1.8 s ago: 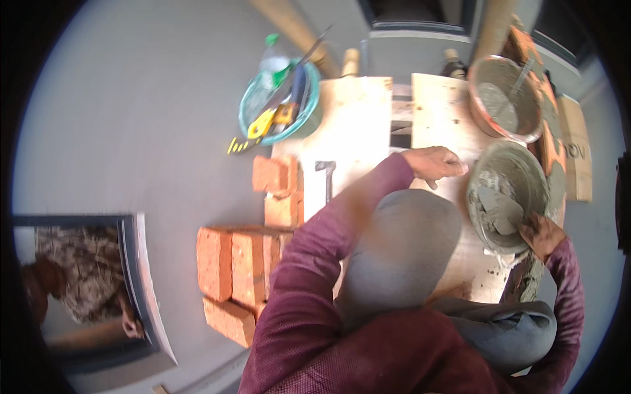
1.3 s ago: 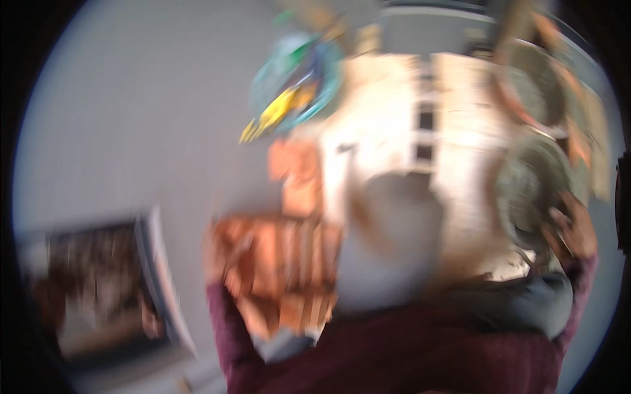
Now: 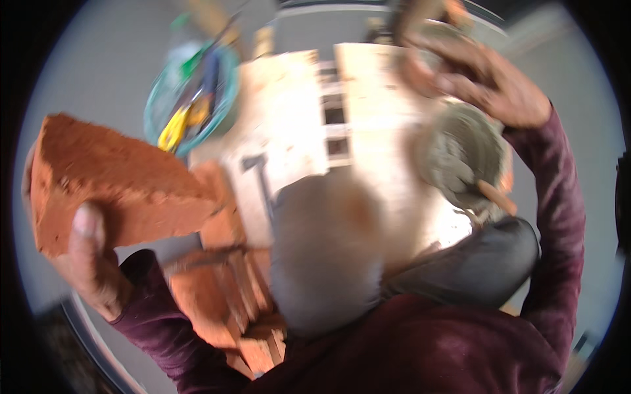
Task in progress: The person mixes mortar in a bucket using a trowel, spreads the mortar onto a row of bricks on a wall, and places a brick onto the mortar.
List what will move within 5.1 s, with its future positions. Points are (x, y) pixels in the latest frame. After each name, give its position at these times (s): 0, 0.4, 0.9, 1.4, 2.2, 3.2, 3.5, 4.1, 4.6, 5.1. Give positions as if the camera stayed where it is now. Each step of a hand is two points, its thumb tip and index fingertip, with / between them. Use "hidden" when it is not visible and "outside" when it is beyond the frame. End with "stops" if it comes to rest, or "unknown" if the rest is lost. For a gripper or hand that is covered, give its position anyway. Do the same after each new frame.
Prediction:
orange clay brick: (120, 185) (599, 158) (526, 227) (500, 226) (511, 223) (499, 227) (497, 225) (494, 225) stops
wooden-handled trowel: (471, 183) (471, 183) (471, 183) (471, 183) (471, 183) (499, 258) (510, 249) (503, 238) (515, 233) (521, 235)

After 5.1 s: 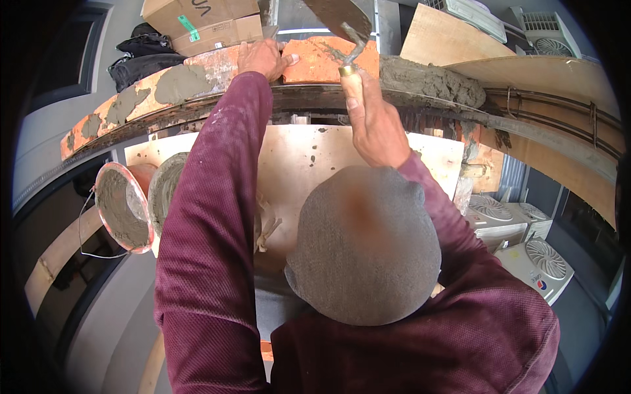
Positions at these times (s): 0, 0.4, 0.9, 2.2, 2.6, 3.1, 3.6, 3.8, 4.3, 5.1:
wooden-handled trowel: (347, 27) (330, 48) (324, 33) (354, 49) (353, 51) (357, 54) (329, 46) (329, 50) (366, 139) (360, 109)
left hand: (297, 58)/(283, 50) (298, 59)/(282, 52) (291, 61)/(276, 49) (295, 61)/(280, 53) (299, 58)/(282, 54) (298, 59)/(282, 53) (298, 59)/(282, 50) (297, 62)/(282, 53) (300, 66)/(304, 52) (292, 78)/(313, 63)
right hand: (350, 97)/(359, 76) (348, 104)/(356, 86) (333, 111)/(345, 87) (366, 95)/(371, 81) (377, 105)/(378, 94) (380, 101)/(386, 94) (352, 103)/(356, 96) (350, 102)/(357, 92) (409, 148)/(403, 145) (402, 114)/(405, 109)

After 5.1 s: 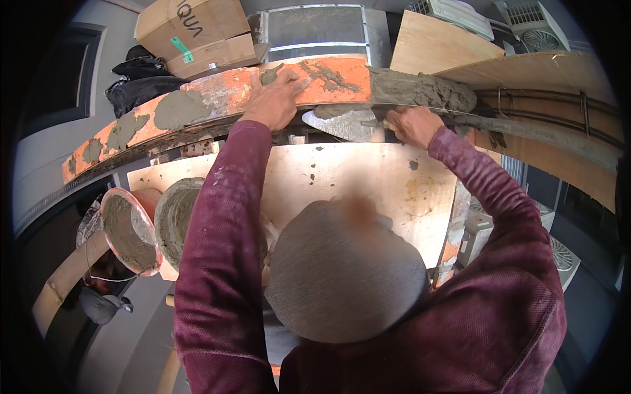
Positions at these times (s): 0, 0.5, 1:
wooden-handled trowel: (355, 124) (332, 155) (252, 240)
left hand: (287, 99)/(306, 83) (215, 68)/(221, 46) unknown
right hand: (396, 126)/(399, 121) (396, 156)/(388, 144) (296, 216)/(294, 200)

